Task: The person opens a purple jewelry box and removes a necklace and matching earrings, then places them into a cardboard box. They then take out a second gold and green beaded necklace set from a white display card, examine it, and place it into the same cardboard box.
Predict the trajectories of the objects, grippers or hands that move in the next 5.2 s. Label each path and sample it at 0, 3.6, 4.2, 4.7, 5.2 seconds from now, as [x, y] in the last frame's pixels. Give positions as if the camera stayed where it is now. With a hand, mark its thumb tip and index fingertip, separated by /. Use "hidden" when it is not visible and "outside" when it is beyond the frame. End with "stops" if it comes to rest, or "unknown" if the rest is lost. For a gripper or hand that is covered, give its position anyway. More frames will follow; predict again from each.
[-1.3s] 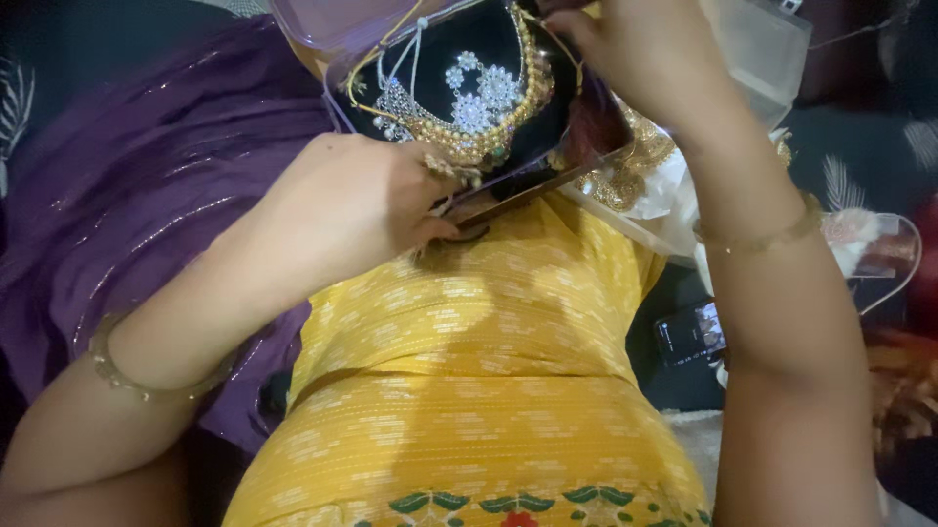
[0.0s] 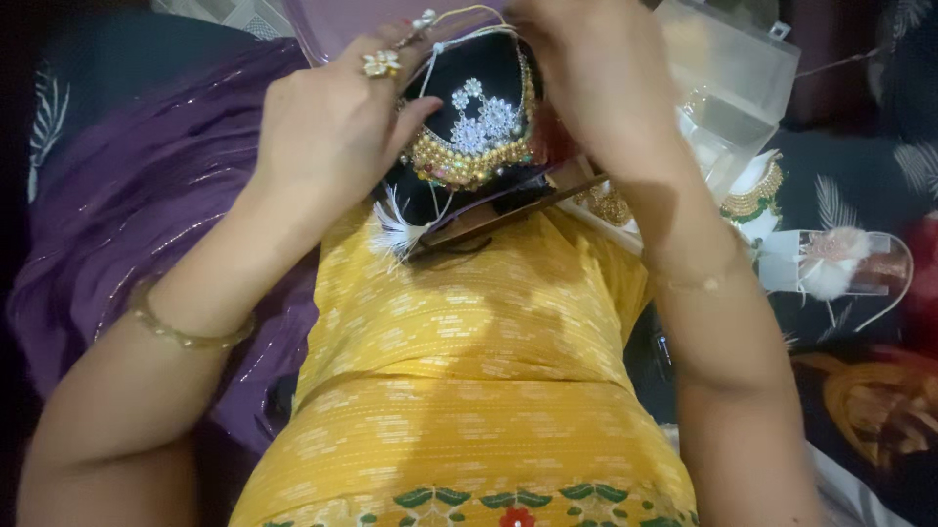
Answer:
gold beaded necklace with red tassel: [469, 161] [469, 151] [459, 171] [428, 156] [428, 156]
silver necklace with white tassel: hidden [407, 97] [399, 116] stops
left hand: [430, 100]/[411, 49] [379, 45]/[362, 50] [348, 47]/[339, 55] [354, 51]/[339, 43] [367, 63]/[351, 43]
right hand: [537, 32]/[516, 19] [565, 31]/[552, 24] [523, 68]/[487, 47] [419, 228]/[419, 213] [407, 180]/[411, 178]

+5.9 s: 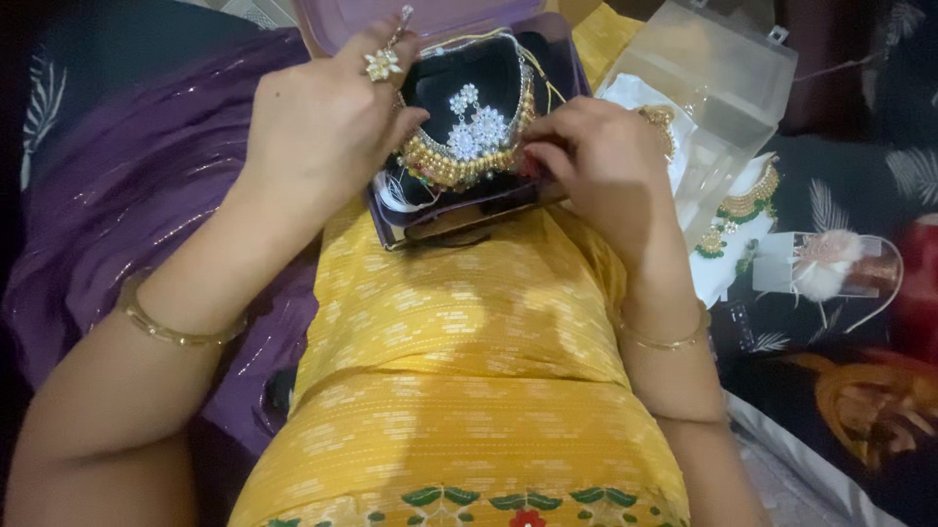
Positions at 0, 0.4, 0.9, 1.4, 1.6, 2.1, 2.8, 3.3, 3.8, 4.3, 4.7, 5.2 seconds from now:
gold beaded necklace with red tassel: [462, 170] [463, 164] [495, 159] [467, 167] [465, 166] [462, 161] [465, 173] stops
silver pendant on a chain (maang tikka): [403, 21] [409, 24] [465, 43] [458, 57] [452, 45] [437, 37] [442, 41] [448, 79] [485, 114] [498, 141] [491, 149] [472, 130]
left hand: [417, 118]/[408, 41] [423, 126]/[417, 44] [470, 166]/[466, 58] [419, 167]/[455, 74] [424, 173]/[453, 66] [443, 171]/[426, 92] [447, 164]/[440, 58] [458, 142]/[452, 89] [454, 121]/[477, 58] [430, 70]/[429, 47] [445, 75]/[461, 47] [428, 129]/[445, 94]
right hand: [532, 142]/[533, 126] [546, 122]/[542, 110] [519, 145]/[530, 122] [502, 171]/[506, 148] [508, 171]/[505, 155] [511, 155]/[508, 145] [478, 141]/[497, 111] [499, 141]/[508, 130] [510, 125]/[504, 93] [509, 157]/[515, 146] [483, 155]/[483, 153] [484, 137]/[497, 107]

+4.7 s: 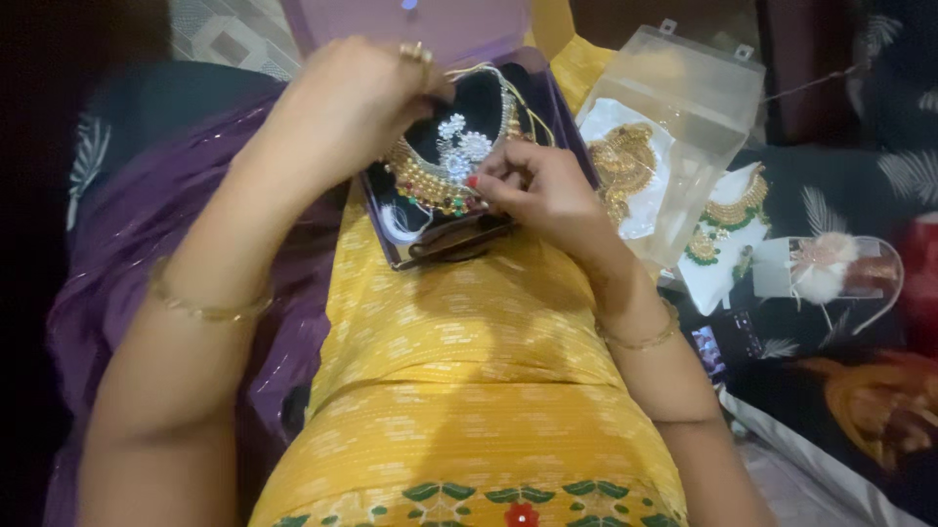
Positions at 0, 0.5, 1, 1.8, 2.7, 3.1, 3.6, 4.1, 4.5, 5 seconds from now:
silver pendant on a chain (maang tikka): [478, 176] [463, 159] [460, 153] [461, 149] [459, 149] [459, 146] [457, 154] [460, 145] [463, 144] [468, 152]
left hand: [434, 114]/[446, 90] [420, 160]/[434, 130] [449, 93]/[437, 73] [422, 63]/[424, 63] [423, 70]/[427, 63] [415, 62]/[418, 45] [435, 73]/[427, 66] [433, 61]/[430, 53] [437, 67]/[430, 56] [396, 184]/[387, 161]
right hand: [471, 181]/[471, 180] [470, 165]/[481, 139] [455, 174]/[463, 144] [464, 167]/[467, 128] [467, 164]/[465, 149] [475, 158]/[472, 144] [449, 177]/[464, 136] [453, 169]/[471, 137] [489, 142]/[501, 120] [603, 143]/[612, 125]

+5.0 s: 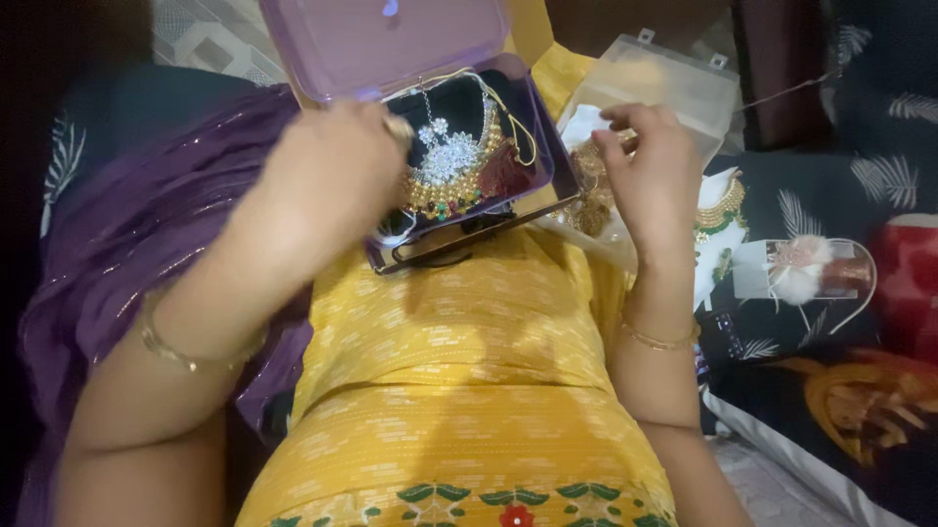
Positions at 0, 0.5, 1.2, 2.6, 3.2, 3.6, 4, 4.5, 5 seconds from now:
silver pendant on a chain (maang tikka): [451, 152] [451, 152] [454, 168] [441, 200] [534, 125] [514, 168] [509, 172] [524, 152] [543, 128]
left hand: [382, 180]/[372, 156] [403, 185]/[406, 185] [385, 95]/[370, 68] [395, 136]/[382, 95] [446, 141]/[492, 107] [445, 126]/[461, 97] stops
right hand: [596, 136]/[606, 118] [545, 127]/[561, 116] [444, 122]/[466, 112] [415, 205]/[435, 196] [558, 71]/[564, 56] [538, 98]/[543, 81] [510, 140]/[516, 133] [501, 188]/[529, 169] [554, 101]/[562, 105]

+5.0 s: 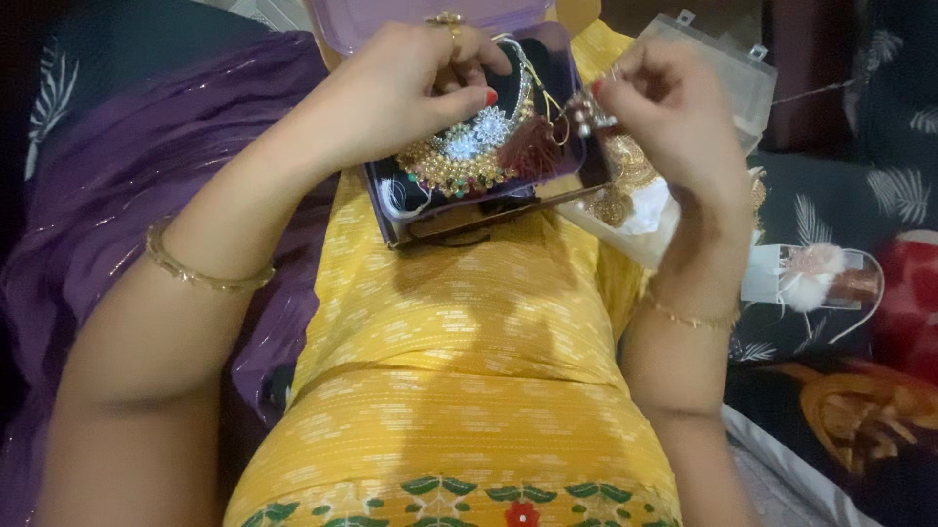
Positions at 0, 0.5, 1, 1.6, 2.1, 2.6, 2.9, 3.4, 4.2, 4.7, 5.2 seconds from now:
silver pendant on a chain (maang tikka): [586, 111] [535, 93] [553, 127] [520, 126] stops
gold dangling earring: [634, 209] [634, 209] [634, 209] [634, 209] [634, 209] [634, 209] [634, 209] [638, 198] [621, 193] [631, 189] [660, 168]
left hand: [489, 100]/[497, 69] [484, 95]/[491, 62] [472, 121]/[482, 69] [456, 149]/[499, 94] [541, 203]/[580, 164] [539, 205]/[572, 157] [541, 203]/[569, 162] [550, 228]/[545, 216] [547, 224]/[546, 209] [542, 220]/[537, 211] [548, 226]/[541, 215]
right hand: [600, 83]/[608, 89] [548, 77]/[551, 48] [566, 126]/[562, 116] [625, 142]/[639, 113] [639, 161]/[692, 118] [656, 141]/[665, 148] [652, 172]/[639, 159] [632, 182]/[631, 186] [615, 200]/[623, 195] [638, 184]/[638, 181] [668, 151]/[668, 135]

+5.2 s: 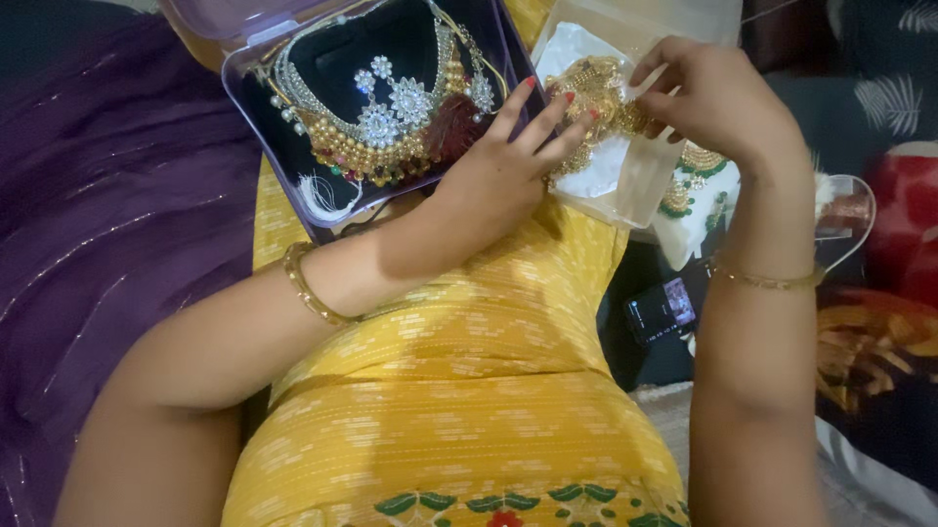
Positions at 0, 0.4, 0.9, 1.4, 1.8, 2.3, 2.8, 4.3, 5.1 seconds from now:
purple plastic jewelry box: [363, 73] [363, 73] [363, 73] [363, 73] [363, 73] [363, 73] [363, 73] [393, 66] [410, 92]
cardboard box: [381, 217] [381, 217] [381, 217] [381, 217] [381, 217] [381, 217] [381, 217] [383, 121] [424, 115]
clear plastic box: [627, 81] [627, 81] [627, 81] [627, 81] [627, 81] [627, 81] [627, 81] [758, 66] [652, 102]
gold dangling earring: [630, 117] [641, 91] [626, 110] [615, 110] [604, 127] [603, 136] stops
left hand: [525, 196]/[517, 186] [517, 196]/[515, 187] [504, 177]/[505, 173] [489, 132]/[496, 94] [504, 149]/[505, 98] [477, 156]/[469, 148] [496, 158]/[507, 125] [365, 52]/outside [294, 43]/outside
right hand: [642, 100]/[641, 84] [656, 70]/[652, 56] [649, 99]/[634, 90] [629, 90]/[619, 84] [644, 101]/[631, 92] [641, 86]/[638, 79] [773, 94]/[773, 77] [833, 120]/[862, 61] [709, 135]/[726, 89]

